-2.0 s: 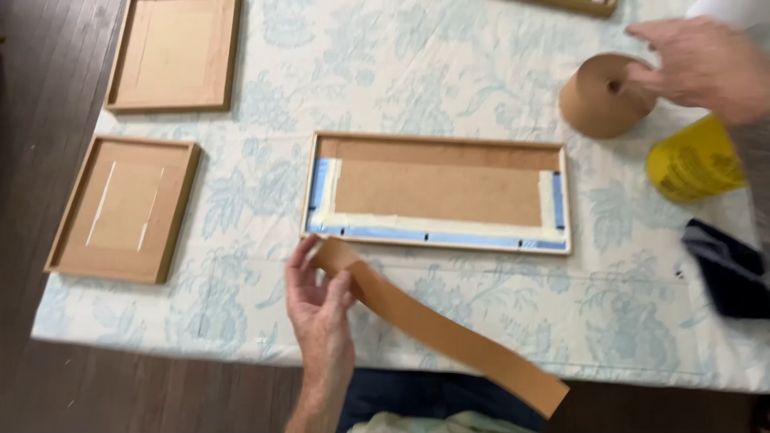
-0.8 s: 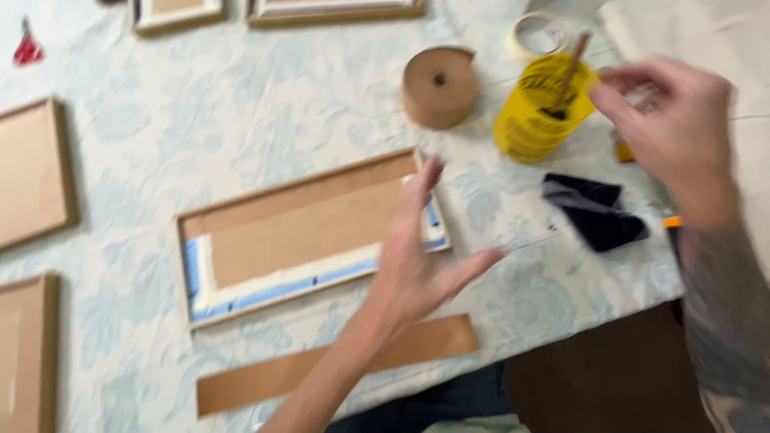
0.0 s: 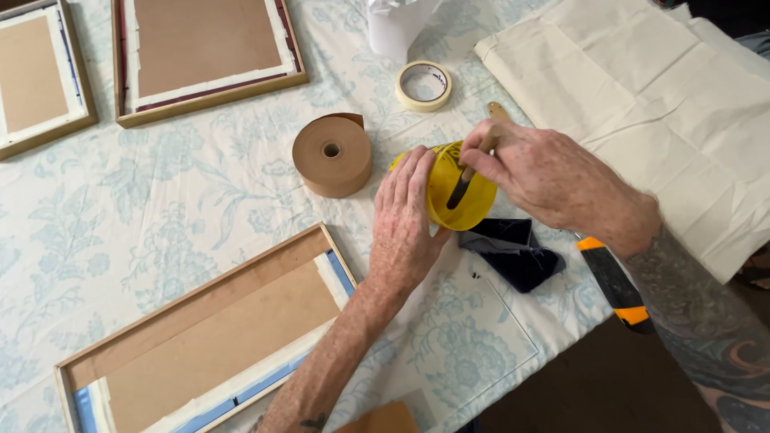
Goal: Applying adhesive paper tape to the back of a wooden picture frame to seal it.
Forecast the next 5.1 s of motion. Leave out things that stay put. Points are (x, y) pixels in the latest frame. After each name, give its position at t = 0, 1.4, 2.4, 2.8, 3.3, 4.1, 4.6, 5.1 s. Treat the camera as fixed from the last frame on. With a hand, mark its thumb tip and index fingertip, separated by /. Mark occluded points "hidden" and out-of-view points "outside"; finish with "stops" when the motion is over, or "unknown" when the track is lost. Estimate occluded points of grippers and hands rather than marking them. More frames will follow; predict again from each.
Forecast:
brown paper tape strip: (379, 421) (379, 421) (355, 412) (354, 417) outside outside outside outside
black foam brush with wooden handle: (473, 168) (476, 358) outside outside outside outside outside outside
yellow plastic cup: (448, 186) (409, 211) stops
left hand: (449, 229)/(432, 151) outside outside outside outside outside outside outside
right hand: (464, 160)/(480, 173) (482, 386)/(470, 337) outside outside outside outside outside outside

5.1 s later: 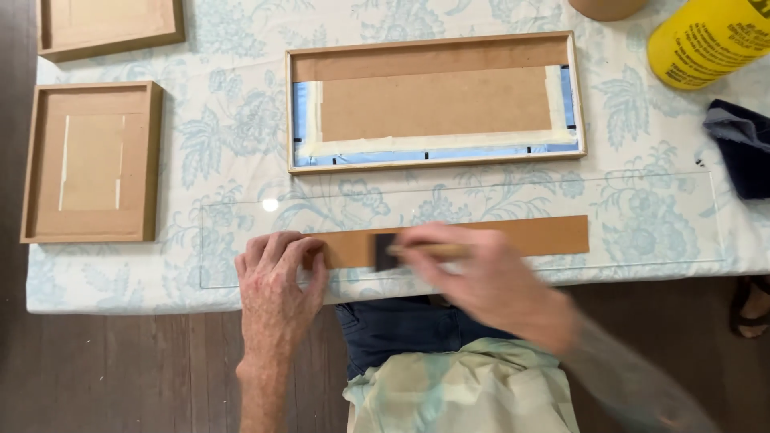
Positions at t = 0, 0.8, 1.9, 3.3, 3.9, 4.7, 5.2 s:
brown paper tape strip: (451, 242) (440, 248) (418, 252) (448, 248) (448, 251) (452, 215) (464, 146)
black foam brush with wooden handle: (417, 251) (639, 211) (283, 256) outside stops
left hand: (319, 257)/(319, 246) (413, 287)/(417, 269) (497, 305)/(452, 259) (466, 259)/(452, 242) (457, 268)/(440, 244) (372, 274)/(335, 235) (294, 201)/(275, 143)
right hand: (410, 266)/(394, 248) (618, 197)/(598, 197) (270, 268)/(301, 253) unknown

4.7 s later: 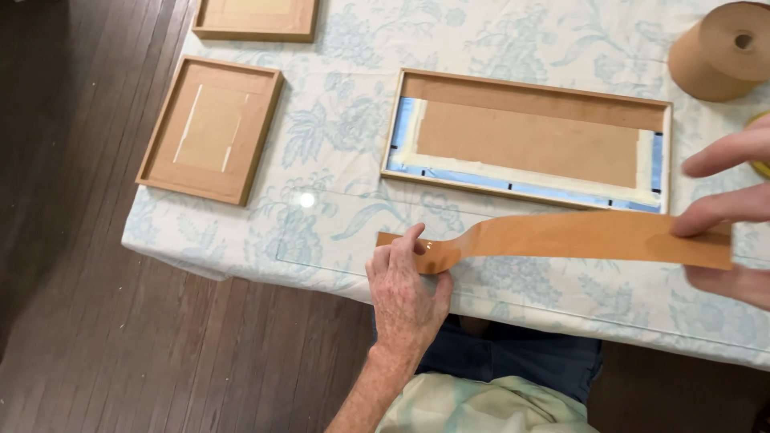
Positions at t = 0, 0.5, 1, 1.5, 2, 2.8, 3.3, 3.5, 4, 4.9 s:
brown paper tape strip: (541, 235) (560, 175) (516, 176) (514, 178) (512, 179) (516, 179) (519, 180) (519, 180) (521, 180) (531, 179)
left hand: (440, 275)/(421, 229) (397, 189)/(392, 134) (405, 149)/(410, 108) (405, 155)/(411, 113) (408, 156)/(413, 114) (410, 158)/(413, 116) (405, 159)/(409, 118) stops
right hand: (682, 264)/(677, 224) (727, 184)/(744, 164) (641, 199)/(660, 201) (641, 204)/(653, 207) (643, 208)/(648, 204) (648, 205)/(648, 204) (653, 203)/(655, 204) (653, 205)/(652, 204) (654, 209)/(653, 204) (676, 211)/(696, 194)

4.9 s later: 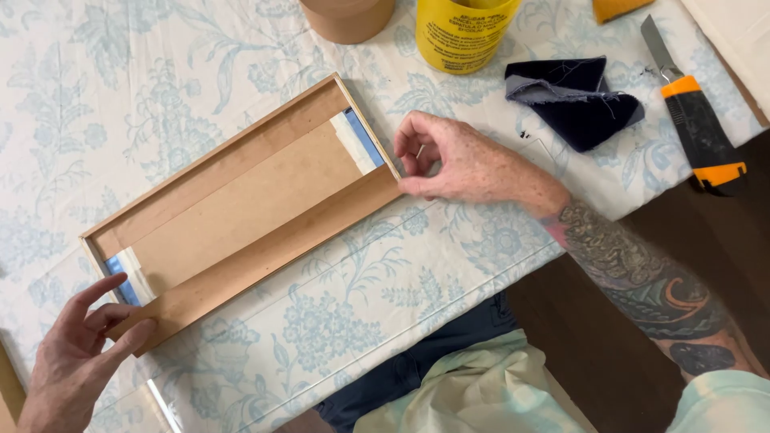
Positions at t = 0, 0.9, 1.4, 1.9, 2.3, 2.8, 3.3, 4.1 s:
brown paper tape strip: (265, 257) (291, 250) (250, 293) (309, 233) (294, 246) (293, 246) (288, 254) (248, 273)
left hand: (147, 324)/(126, 277) (149, 334)/(129, 289) (179, 320)/(149, 273) (153, 344)/(128, 290) (146, 352)/(119, 301) (146, 359)/(124, 354) (115, 370)/(119, 385) (211, 356)/(177, 333)
right hand: (402, 187)/(402, 162) (435, 170)/(442, 145) unknown

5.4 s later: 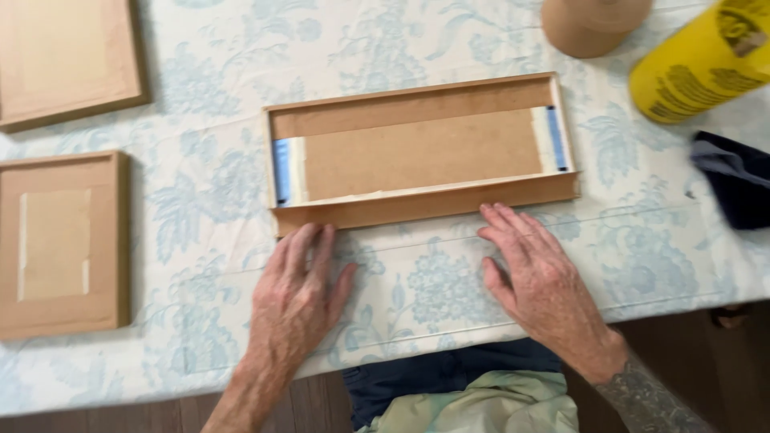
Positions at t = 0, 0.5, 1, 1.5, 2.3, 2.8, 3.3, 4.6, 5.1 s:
left hand: (354, 265)/(327, 227) (429, 369)/(427, 321) (613, 378)/(649, 365) outside/(423, 274) (474, 426)/(513, 368) (293, 240)/(274, 234) (308, 237)/(303, 234) (309, 251)/(300, 237) (301, 260)/(297, 258)
right hand: (487, 262)/(480, 231) (641, 276)/(625, 236) unknown

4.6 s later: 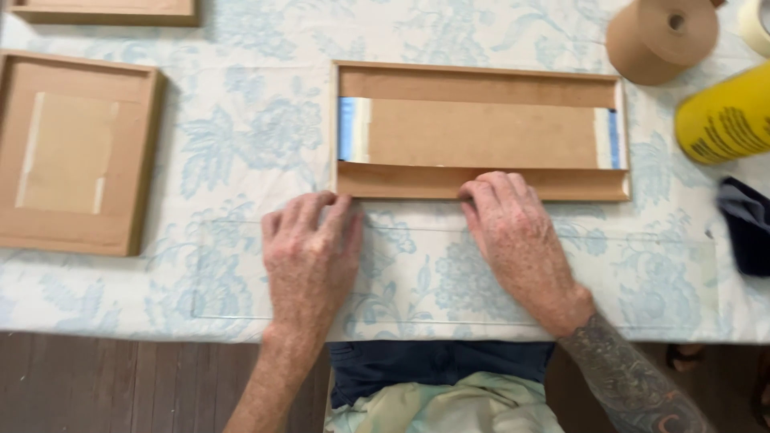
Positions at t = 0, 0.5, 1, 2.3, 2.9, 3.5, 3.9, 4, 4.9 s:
left hand: (354, 219)/(350, 202) (347, 225)/(344, 223) (349, 230)/(349, 220) (360, 202)/(350, 198) (344, 204)/(327, 188) (339, 208)/(332, 197) (334, 208)/(327, 199) (336, 211)/(329, 201) (420, 218)/(423, 212)
right hand: (464, 207)/(461, 197) (388, 207)/(377, 194) (361, 207)/(352, 191) (492, 219)/(500, 203) (368, 218)/(358, 198) (510, 226)/(508, 212) (595, 226)/(600, 219) (598, 224)/(601, 218) (448, 214)/(444, 207)

